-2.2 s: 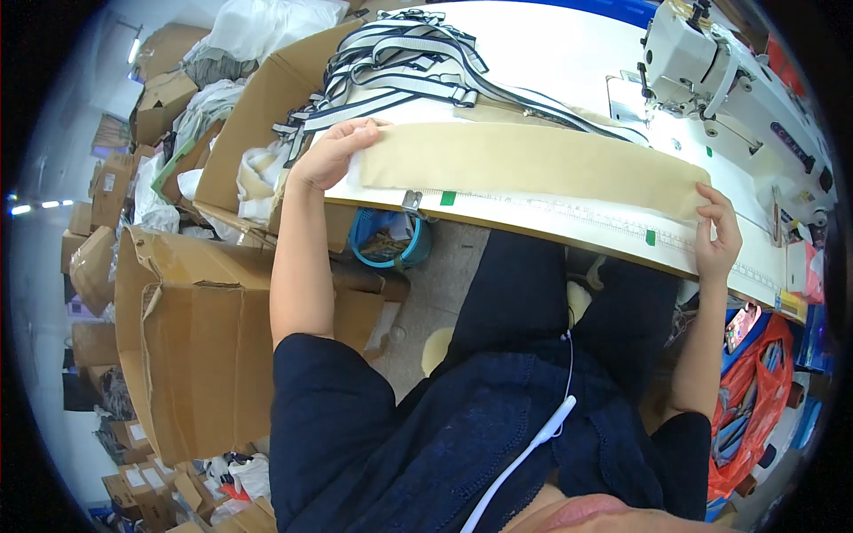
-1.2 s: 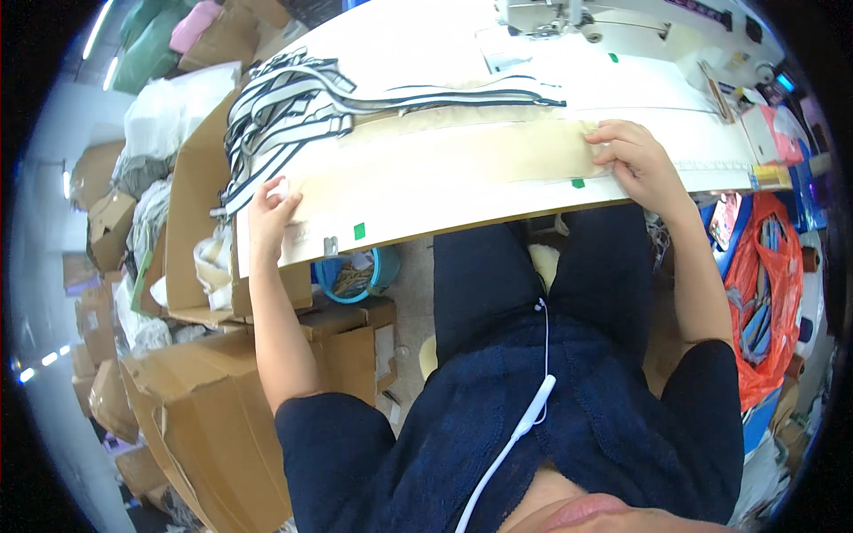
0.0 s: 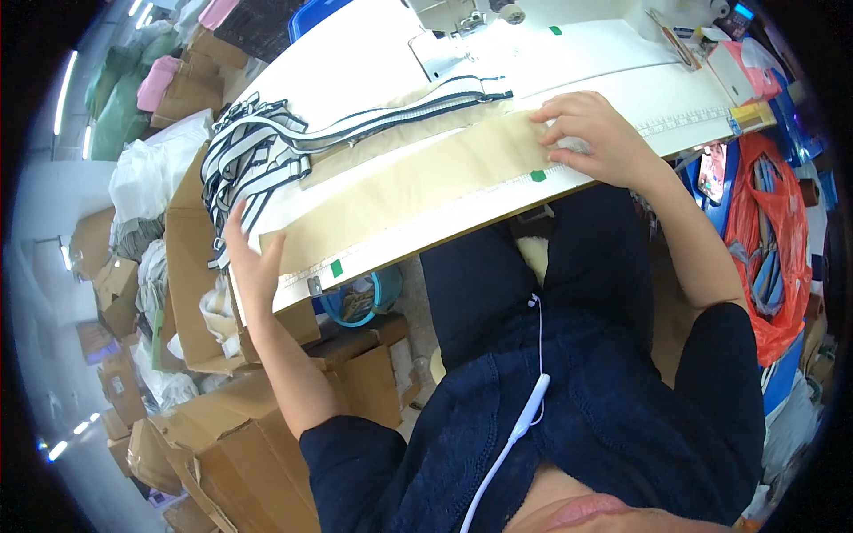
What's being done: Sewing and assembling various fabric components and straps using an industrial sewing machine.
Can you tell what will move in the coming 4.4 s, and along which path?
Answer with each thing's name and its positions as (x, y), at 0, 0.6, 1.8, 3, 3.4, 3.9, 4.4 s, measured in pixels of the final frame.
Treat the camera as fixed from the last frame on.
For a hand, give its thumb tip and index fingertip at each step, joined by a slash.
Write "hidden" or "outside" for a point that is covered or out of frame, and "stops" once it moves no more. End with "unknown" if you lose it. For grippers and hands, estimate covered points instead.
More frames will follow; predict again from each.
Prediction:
blue and beige zipper panel with striped strap: (400, 123) (431, 105) (414, 113) (425, 109) (423, 112) (430, 115) (430, 117)
left hand: (282, 232)/(251, 198) (423, 151)/(425, 120) (334, 163)/(326, 138) (357, 160)/(343, 146) (350, 152)/(338, 154) (361, 164)/(357, 149) (363, 172)/(355, 165)
right hand: (558, 154)/(555, 144) (524, 104)/(524, 94) (489, 71)/(497, 62) (504, 72)/(504, 63) (504, 74)/(507, 67) (502, 81)/(505, 72) (501, 80)/(505, 71)

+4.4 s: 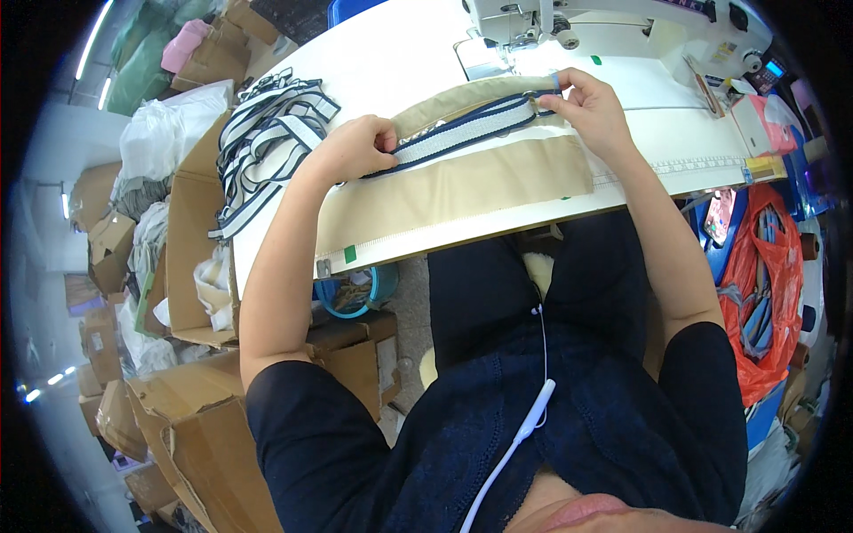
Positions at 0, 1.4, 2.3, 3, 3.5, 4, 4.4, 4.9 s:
beige fabric strip: (450, 188) (297, 242) (296, 230) (289, 220) stops
blue and beige zipper panel with striped strap: (464, 123) (451, 171) (402, 151) (426, 131) stops
blue lining fabric strip: hidden hidden hidden (713, 403) (699, 407) (771, 403) (753, 332) (577, 266)
left hand: (391, 164)/(384, 157) (403, 216)/(414, 203) (489, 155)/(512, 129) (472, 140)/(496, 118) (470, 139)/(487, 115) (467, 137)/(484, 115) (507, 147)/(519, 106) (600, 209)/(588, 196)
right hand: (539, 99)/(544, 91) (596, 193)/(576, 179) (553, 147)/(531, 134) (714, 378)/(714, 377) (691, 413)/(701, 407) (793, 403)/(790, 397) (798, 292)/(787, 282) (647, 188)/(618, 167)

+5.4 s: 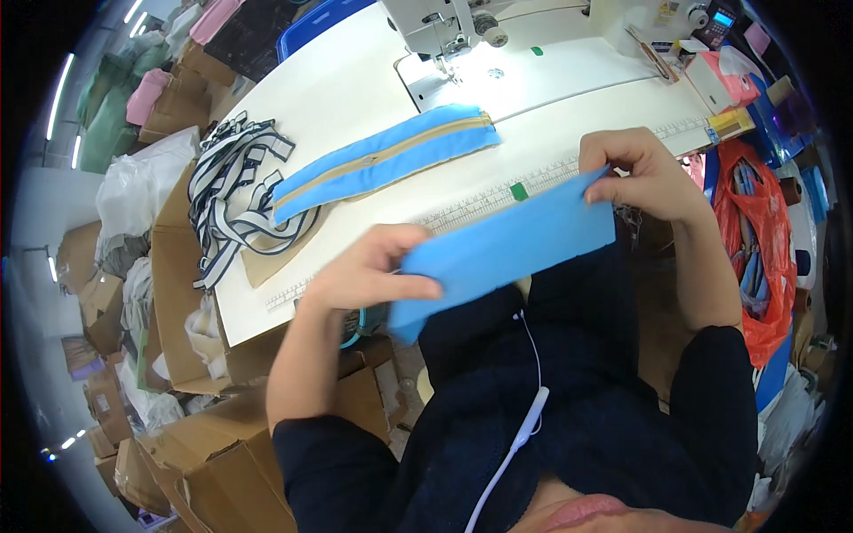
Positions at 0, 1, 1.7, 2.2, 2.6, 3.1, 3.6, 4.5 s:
blue lining fabric strip: (507, 247) (354, 155) (372, 151) (368, 155) (366, 154) (395, 163) (395, 164) (347, 158)
left hand: (437, 295)/(426, 277) (462, 145)/(469, 126) (476, 165)/(476, 142) (476, 166)/(476, 143) (472, 160)/(470, 137) (452, 144)/(428, 123) stops
right hand: (581, 203)/(594, 192) (478, 124)/(484, 106) (502, 98)/(496, 95) (524, 118)/(500, 126) (525, 123)/(502, 133) (524, 123)/(499, 134) stops

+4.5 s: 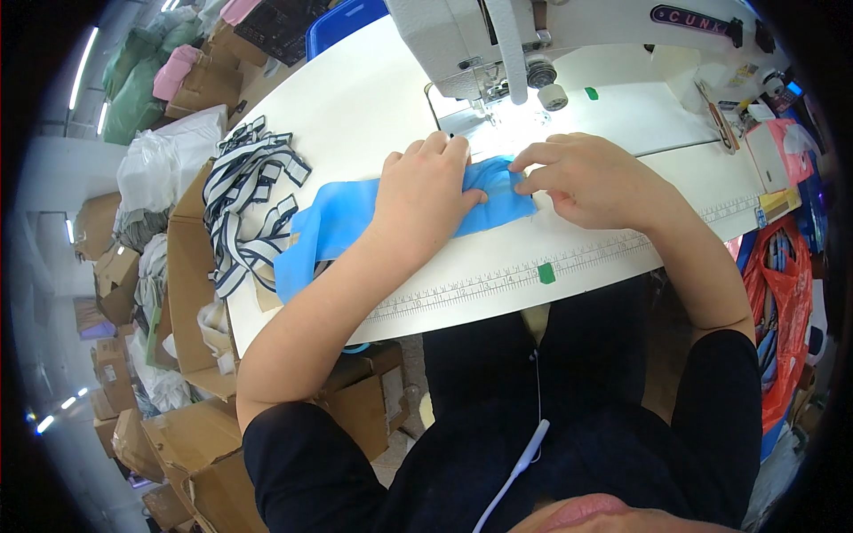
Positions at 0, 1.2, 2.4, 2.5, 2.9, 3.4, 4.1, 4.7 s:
blue lining fabric strip: (360, 211) (419, 223) (425, 218) (423, 221) (427, 224) (387, 216) stops
left hand: (475, 194)/(458, 165) (492, 197)/(468, 174) (490, 188)/(466, 175) (491, 189)/(465, 177) (493, 187)/(467, 160) (510, 222)/(509, 197) (512, 221)/(509, 188) (505, 226)/(508, 187)
right hand: (558, 187)/(528, 190) (556, 186)/(532, 189) (559, 183)/(533, 193) (561, 182)/(535, 193) (563, 180)/(537, 191) (571, 195)/(540, 202) stops

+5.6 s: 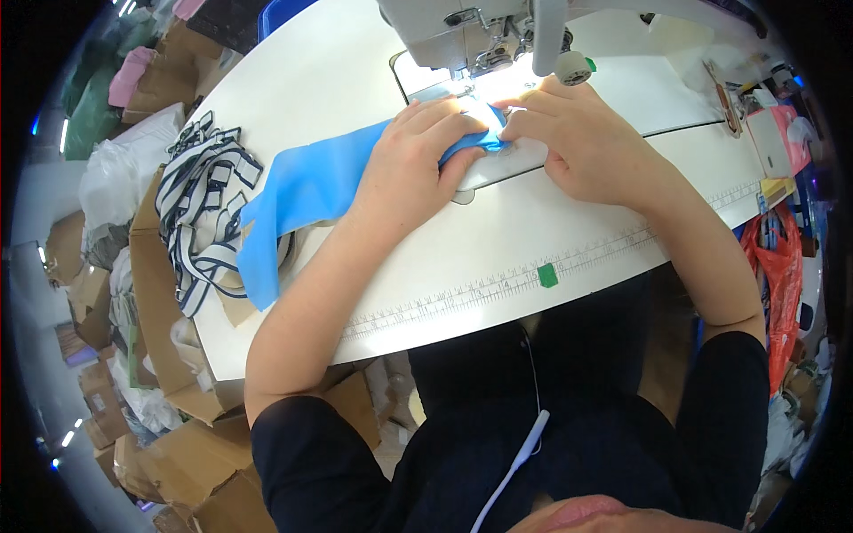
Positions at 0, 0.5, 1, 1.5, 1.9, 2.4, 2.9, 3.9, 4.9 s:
blue and beige zipper panel with striped strap: (248, 220) (247, 219) (246, 219) (246, 221) (244, 222) (241, 224) (239, 223) hidden (390, 128)
blue lining fabric strip: (336, 171) (335, 170) (328, 169) (332, 168) (332, 169) (325, 168) (326, 167) (313, 145) (282, 157)
left hand: (476, 152)/(476, 129) (479, 152)/(478, 131) (477, 148)/(474, 125) (474, 145)/(472, 133) (477, 139)/(475, 129) (472, 136)/(468, 126) (473, 136)/(466, 125) (461, 114)/(448, 89) (401, 111)/(364, 86)
right hand: (550, 144)/(516, 139) (553, 141)/(516, 135) (553, 133)/(511, 126) (543, 134)/(516, 135) (543, 144)/(514, 140) (544, 153)/(510, 139) (552, 157)/(516, 139) (544, 127)/(497, 103) (538, 100)/(529, 91)

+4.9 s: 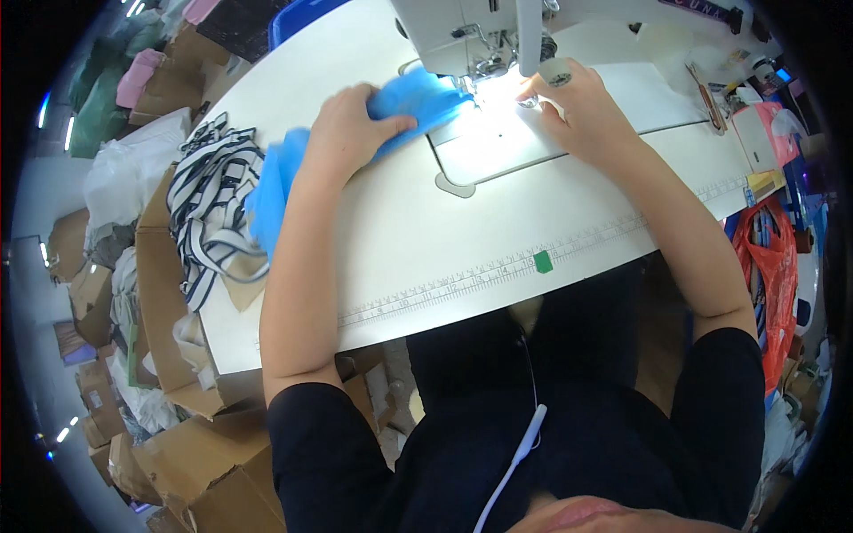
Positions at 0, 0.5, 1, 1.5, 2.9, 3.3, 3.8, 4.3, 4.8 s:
beige fabric strip: (243, 286) (226, 322) (359, 259) (544, 187) (503, 163) (503, 163) (503, 163) (503, 163) (398, 235)
blue and beige zipper panel with striped strap: (400, 131) (399, 242) (396, 259) (375, 232) (356, 260) (321, 274) (225, 247) (308, 249) (323, 244)
blue lining fabric strip: (300, 153) (376, 220) (250, 232) (330, 168) (293, 317) (291, 319) (238, 322) (218, 390) (237, 374)
left hand: (411, 115)/(377, 91) (400, 235)/(382, 204) unknown
right hand: (535, 106)/(527, 98) (485, 192)/(495, 167) (346, 306)/(351, 59) (595, 174)/(522, 85) (673, 142)/(656, 107) (443, 135)/(416, 22) (300, 162)/(297, 105) (380, 168)/(389, 154) (452, 216)/(435, 192)

